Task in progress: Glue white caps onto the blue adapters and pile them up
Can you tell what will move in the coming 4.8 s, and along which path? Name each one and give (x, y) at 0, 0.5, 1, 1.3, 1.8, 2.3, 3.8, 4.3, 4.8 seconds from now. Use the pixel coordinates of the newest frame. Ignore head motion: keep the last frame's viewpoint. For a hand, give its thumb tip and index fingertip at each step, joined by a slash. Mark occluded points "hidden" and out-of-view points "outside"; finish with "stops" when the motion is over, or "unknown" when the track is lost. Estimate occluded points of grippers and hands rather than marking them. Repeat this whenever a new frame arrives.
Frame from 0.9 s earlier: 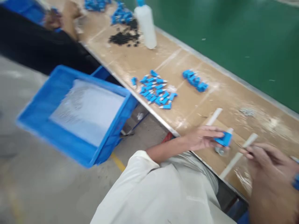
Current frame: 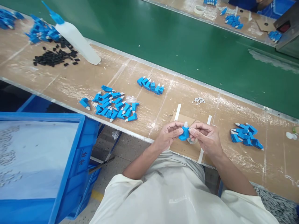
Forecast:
blue adapter with white tip: (185, 133) (184, 131) (187, 134) (188, 136) (154, 81) (141, 86) stops
blue adapter with white tip: hidden hidden hidden hidden hidden hidden (242, 130) (238, 130) (214, 138)
left hand: (184, 130)/(184, 127) (186, 129)/(184, 126) (187, 132)/(187, 130) (189, 133)/(187, 132) (154, 84)/(153, 86) (142, 80)/(139, 84) (191, 142)/(194, 138) (216, 132)/(212, 134) (215, 134)/(216, 138)
right hand: (190, 130)/(189, 131) (186, 131)/(189, 130) (191, 133)/(187, 126) (192, 134)/(189, 127) (208, 132)/(202, 124) (239, 127)/(234, 126) (237, 128)/(237, 127) (248, 129)/(235, 123) (228, 135)/(215, 120)

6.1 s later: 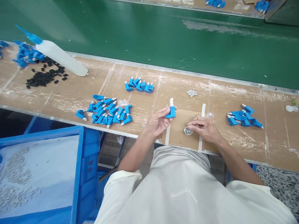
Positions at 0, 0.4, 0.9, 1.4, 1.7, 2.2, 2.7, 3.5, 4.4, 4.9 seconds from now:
blue adapter with white tip: (171, 112) (174, 112) (172, 112) (173, 113) (179, 119) (187, 126) (188, 128) (187, 128) (177, 124) (170, 121)
thin wooden glue stick: (188, 127) (189, 128) (189, 127) (189, 127) (193, 126) (202, 121) (197, 123) (195, 124) (194, 122) hidden
left hand: (171, 110)/(176, 107) (172, 110)/(178, 106) (172, 110)/(176, 106) (171, 111)/(178, 108) (178, 116)/(183, 115) (188, 123)/(187, 127) (189, 123)/(188, 128) (187, 123)/(188, 128) (176, 122)/(181, 122) (170, 118)/(171, 118)
right hand: (187, 126)/(186, 127) (190, 126)/(187, 129) (189, 127)/(187, 128) (188, 126)/(188, 129) (195, 122)/(194, 124) (208, 116)/(207, 118) (202, 120)/(198, 122) (197, 125)/(193, 126) (195, 123)/(191, 119) (193, 96)/(191, 99)

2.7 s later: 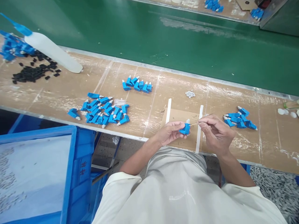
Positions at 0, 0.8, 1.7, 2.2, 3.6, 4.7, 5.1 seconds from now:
blue adapter with white tip: (186, 129) (185, 129) (175, 125) (169, 122) (164, 126) (168, 124) (173, 124)
left hand: (187, 124)/(186, 129) (186, 124)/(186, 129) (174, 123)/(179, 123) (168, 119)/(169, 119) (165, 124)/(166, 120) (168, 122)/(171, 118) (174, 121)/(175, 120)
right hand: (201, 122)/(197, 123) (196, 127)/(191, 128) (193, 124)/(190, 120) (191, 97)/(190, 100) (191, 103)/(190, 104) (196, 121)/(194, 120) (195, 121)/(193, 119)

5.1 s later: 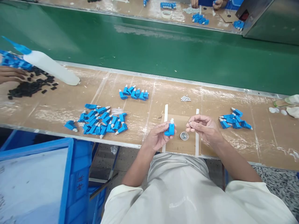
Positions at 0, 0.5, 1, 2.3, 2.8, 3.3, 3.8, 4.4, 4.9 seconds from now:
blue adapter with white tip: (171, 129) (177, 129) (178, 128) (182, 129) (157, 106) (137, 86) stops
blue adapter with white tip: hidden hidden hidden hidden hidden hidden (236, 107) (168, 124) (167, 126)
left hand: (171, 126)/(172, 125) (176, 125)/(177, 127) (176, 125)/(179, 125) (182, 128)/(181, 129) (115, 93)/(115, 92) unknown
right hand: (191, 124)/(188, 123) (182, 127)/(183, 127) (178, 126)/(180, 127) (183, 128)/(180, 122) (199, 132)/(195, 128) (235, 117)/(234, 117) (228, 110)/(227, 111) (188, 130)/(187, 126) (185, 130)/(183, 131)

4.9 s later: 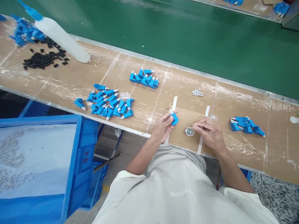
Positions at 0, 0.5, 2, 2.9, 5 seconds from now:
blue adapter with white tip: (174, 119) (176, 121) (182, 129) (180, 128) (179, 129)
blue adapter with white tip: outside outside outside outside (228, 105)
left hand: (176, 117)/(176, 112) (177, 118)/(177, 117) (183, 124)/(182, 128) (180, 124)/(181, 127) (179, 123)/(179, 126)
right hand: (192, 127)/(190, 127) (195, 125)/(195, 128) (194, 128)/(189, 128) (200, 127)/(198, 127) (225, 111)/(220, 106)

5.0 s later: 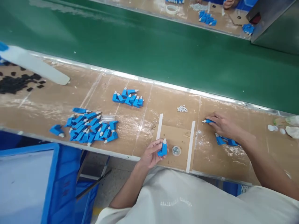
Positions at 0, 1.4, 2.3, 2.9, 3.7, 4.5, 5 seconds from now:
blue adapter with white tip: (164, 149) (158, 148) (159, 150) (155, 146) (160, 149) (161, 148) (164, 156)
blue adapter with white tip: (208, 121) hidden (202, 127) stops
left hand: (162, 145)/(164, 145) (157, 145)/(161, 144) (156, 147)/(160, 145) (155, 142)/(156, 142) (158, 146)/(162, 144) (160, 147)/(163, 144) (162, 153)/(164, 152)
right hand: (207, 126)/(204, 120) (174, 112)/(178, 113) (166, 148)/(168, 145) (169, 149)/(169, 148) (163, 148)/(166, 147) (160, 150)/(166, 147) (166, 156)/(165, 148)

